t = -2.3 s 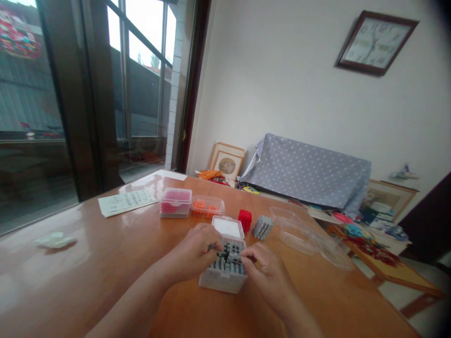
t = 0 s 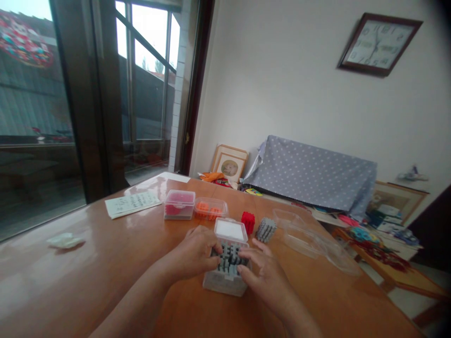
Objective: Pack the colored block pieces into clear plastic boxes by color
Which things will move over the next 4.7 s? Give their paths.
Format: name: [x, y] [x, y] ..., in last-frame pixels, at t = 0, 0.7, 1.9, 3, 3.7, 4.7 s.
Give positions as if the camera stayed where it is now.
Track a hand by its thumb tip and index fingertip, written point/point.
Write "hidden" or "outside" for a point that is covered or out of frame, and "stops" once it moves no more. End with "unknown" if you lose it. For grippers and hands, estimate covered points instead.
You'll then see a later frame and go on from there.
right hand: [242, 268]/[238, 256] [239, 267]/[237, 262] [246, 264]/[240, 255] [255, 240]/[248, 243] [249, 242]/[245, 237] [259, 233]/[242, 232]

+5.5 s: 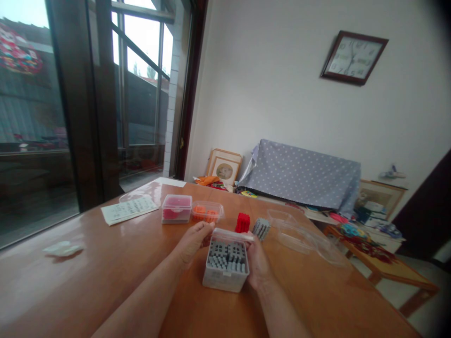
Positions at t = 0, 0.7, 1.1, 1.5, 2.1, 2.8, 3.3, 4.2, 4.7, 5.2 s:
clear hinged box of gray blocks with picture label: [227, 266] [226, 266] [226, 265] [227, 265] [227, 265] [224, 266] [228, 264] [227, 259] [227, 258] [227, 255]
left hand: [214, 225]/[214, 233] [215, 244]/[216, 235] [219, 252]/[219, 237] [220, 251]/[220, 238] [222, 251]/[222, 239] [220, 252]/[221, 239] [220, 247]/[222, 235] [212, 279]/[219, 231] [212, 279]/[214, 228] [212, 278]/[214, 228]
right hand: [249, 232]/[236, 237] [241, 248]/[240, 238] [238, 243]/[238, 238] [238, 243]/[237, 238] [231, 291]/[233, 242] [230, 282]/[228, 246] [234, 288]/[240, 238] [235, 286]/[245, 235] [234, 279]/[242, 233] [237, 280]/[244, 233]

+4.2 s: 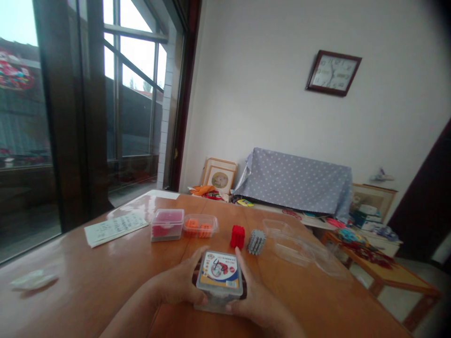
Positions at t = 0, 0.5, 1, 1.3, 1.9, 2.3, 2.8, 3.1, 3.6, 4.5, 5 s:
clear hinged box of gray blocks with picture label: [219, 282] [219, 281] [220, 277] [219, 275] [211, 229] [204, 213] stops
left hand: [203, 307]/[212, 248] [203, 306]/[206, 245] [203, 306]/[207, 245] [201, 304]/[206, 243] [196, 245]/[192, 221] [193, 244]/[189, 232] [195, 243]/[191, 238] [194, 244]/[190, 238] [196, 245]/[192, 238] [217, 265]/[215, 254] [215, 265]/[213, 255]
right hand: [228, 315]/[239, 251] [227, 306]/[236, 249] [230, 306]/[238, 249] [231, 305]/[235, 248] [215, 247]/[228, 213] [207, 223]/[219, 198] [210, 220]/[217, 201] [208, 221]/[216, 203] [209, 222]/[222, 203] [283, 255]/[283, 243] [291, 259]/[295, 244]

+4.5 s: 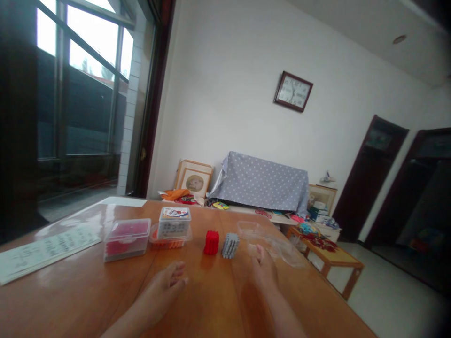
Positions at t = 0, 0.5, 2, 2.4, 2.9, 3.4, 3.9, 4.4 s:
empty clear plastic tub: [265, 250] [264, 247] [197, 286] [192, 285] [194, 284] [196, 287] [174, 271] [170, 270]
left hand: [187, 279]/[186, 267] [186, 279]/[184, 267] [177, 265]/[175, 266] [167, 275]/[168, 264] [169, 275]/[171, 270] [181, 274]/[179, 272] [155, 263]/[153, 260] [207, 281]/[209, 273]
right hand: [254, 256]/[254, 244] [261, 259]/[265, 243] [185, 305]/[180, 310] [183, 295]/[177, 298] [221, 265]/[220, 259] [222, 265]/[218, 270] [221, 257]/[222, 257] [234, 255]/[228, 258]

